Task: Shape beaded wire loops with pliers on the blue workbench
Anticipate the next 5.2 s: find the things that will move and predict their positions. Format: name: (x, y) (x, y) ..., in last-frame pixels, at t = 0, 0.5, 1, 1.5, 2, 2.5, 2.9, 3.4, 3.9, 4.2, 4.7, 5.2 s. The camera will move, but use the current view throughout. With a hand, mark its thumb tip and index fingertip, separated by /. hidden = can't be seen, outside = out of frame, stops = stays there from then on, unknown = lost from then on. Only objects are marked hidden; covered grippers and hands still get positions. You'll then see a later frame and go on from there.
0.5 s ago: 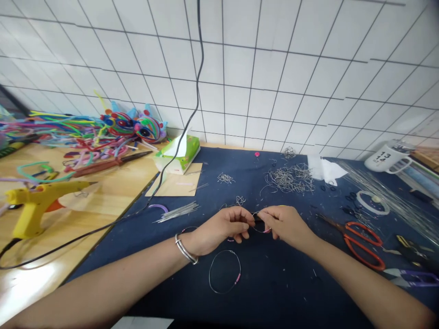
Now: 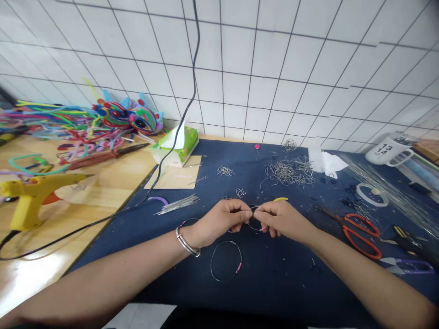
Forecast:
small wire loop with pink beads: (257, 218) (260, 201) (253, 212) (253, 215) (259, 213) (259, 215) (258, 214) (257, 215) (259, 218) (259, 216) (258, 213) (255, 214)
left hand: (252, 212)/(252, 219) (246, 200)/(247, 213) (248, 205)/(252, 215) (249, 207)/(251, 213) (247, 208)/(247, 204) (248, 205)/(256, 221) (246, 204)/(251, 211) (246, 203)/(248, 208) (252, 214)/(252, 216) (250, 210)/(248, 210) (245, 204)/(254, 216) (248, 208)/(249, 206)
right hand: (257, 214)/(259, 224) (260, 203)/(258, 209) (257, 212)/(253, 213) (257, 213)/(252, 210) (263, 206)/(257, 203) (262, 209)/(255, 206) (262, 209)/(256, 206) (260, 210)/(255, 207) (260, 210)/(254, 207) (261, 209)/(256, 205) (262, 208)/(256, 202) (263, 209)/(253, 204)

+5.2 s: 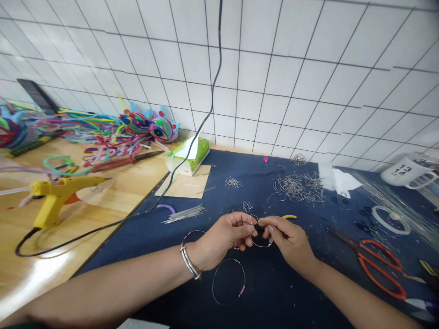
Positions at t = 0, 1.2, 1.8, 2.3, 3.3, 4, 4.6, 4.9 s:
small wire loop with pink beads: (262, 234) (262, 239) (262, 237) (259, 238) (257, 236) (259, 243) (258, 242) (258, 237)
left hand: (256, 227)/(256, 224) (256, 228)/(256, 220) (256, 232)/(258, 231) (254, 231)/(255, 231) (253, 232)/(256, 232) (256, 238)/(258, 239) (255, 235)/(258, 234) (254, 231)/(257, 231)
right hand: (271, 228)/(261, 222) (267, 230)/(258, 225) (264, 228)/(260, 223) (264, 227)/(257, 225) (261, 233)/(256, 225) (265, 229)/(261, 235) (264, 231)/(260, 228) (267, 227)/(261, 224)

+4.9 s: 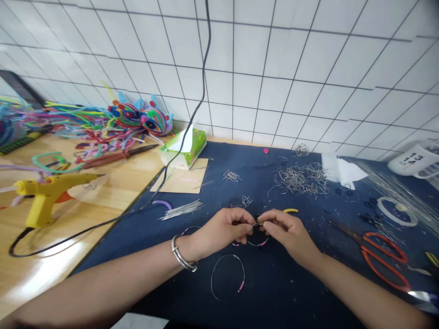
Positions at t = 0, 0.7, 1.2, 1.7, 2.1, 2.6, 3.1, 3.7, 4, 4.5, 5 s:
small wire loop with pink beads: (257, 235) (256, 223) (260, 221) (256, 224) (255, 242) (257, 231) (255, 227) (255, 236) (252, 241) (252, 248) (261, 226)
left hand: (253, 228)/(256, 227) (245, 228)/(257, 224) (250, 221)/(254, 212) (251, 216)/(255, 220) (254, 230)/(257, 236) (252, 219)/(259, 229) (250, 218)/(252, 224) (251, 225)/(251, 231) (253, 233)/(255, 239) (252, 231)/(254, 235) (253, 219)/(258, 221)
right hand: (266, 224)/(260, 221) (267, 218)/(259, 229) (268, 219)/(264, 229) (266, 223)/(263, 234) (262, 227)/(259, 237) (267, 221)/(264, 228) (267, 219)/(264, 226) (265, 224)/(261, 232) (261, 231)/(261, 238) (259, 237)/(259, 241) (268, 219)/(270, 226)

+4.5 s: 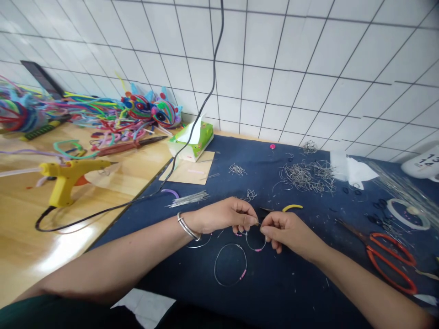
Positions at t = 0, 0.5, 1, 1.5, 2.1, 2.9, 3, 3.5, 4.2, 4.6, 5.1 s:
small wire loop with pink beads: (256, 238) (266, 218) (267, 224) (263, 228) (263, 233) (271, 226) (274, 223) (270, 221) (271, 224) (270, 227) (270, 228)
left hand: (257, 222)/(258, 226) (259, 210)/(262, 212) (259, 210)/(258, 211) (256, 216)/(263, 216) (262, 216)/(267, 217) (263, 212)/(262, 213) (265, 219)/(265, 223) (270, 233)/(268, 236) (263, 218)/(261, 225) stops
right hand: (263, 229)/(263, 232) (273, 211)/(274, 219) (272, 213)/(271, 220) (266, 221)/(262, 225) (264, 222)/(264, 229) (276, 214)/(273, 220) (279, 211)/(276, 218) (277, 212)/(273, 216) (277, 214)/(274, 219) (277, 217)/(274, 222) (276, 218)/(271, 221)

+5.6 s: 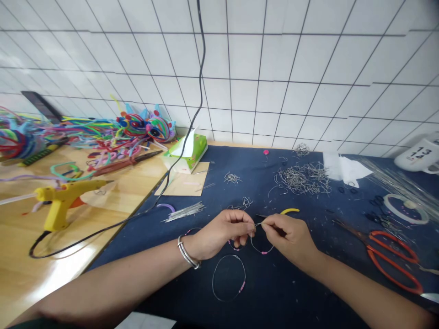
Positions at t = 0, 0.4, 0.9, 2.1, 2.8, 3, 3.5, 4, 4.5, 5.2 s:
small wire loop with pink beads: (262, 239) (262, 238) (263, 238) (264, 238) (261, 241) (262, 239) (255, 238) (255, 238) (256, 235) (253, 239)

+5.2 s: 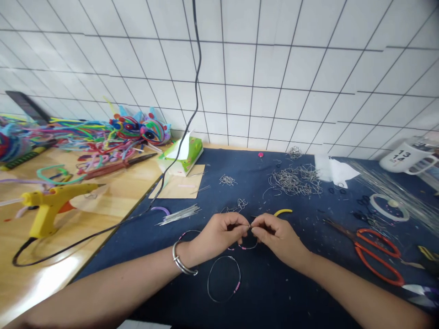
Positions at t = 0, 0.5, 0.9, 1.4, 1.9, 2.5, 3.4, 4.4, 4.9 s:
small wire loop with pink beads: (248, 239) (243, 217) (240, 216) (235, 213) (237, 213) (240, 214) (240, 212) (251, 225) (254, 228)
yellow-handled pliers: (280, 212) (274, 221) (273, 212) (266, 216) (266, 219) (270, 216) (273, 218) (266, 214) (266, 219)
left hand: (247, 228)/(249, 232) (240, 209)/(241, 214) (237, 208)/(240, 212) (231, 208)/(234, 211) (231, 211)/(235, 214) (233, 210)/(236, 213) (236, 205)/(236, 208) (248, 219)/(248, 222) (249, 221)/(249, 225)
right hand: (256, 228)/(253, 229) (285, 231)/(275, 218) (279, 218)/(277, 215) (265, 221)/(264, 217) (264, 221)/(265, 218) (266, 219)/(267, 216) (270, 218)/(270, 219) (261, 229)/(256, 218) (257, 245)/(255, 214)

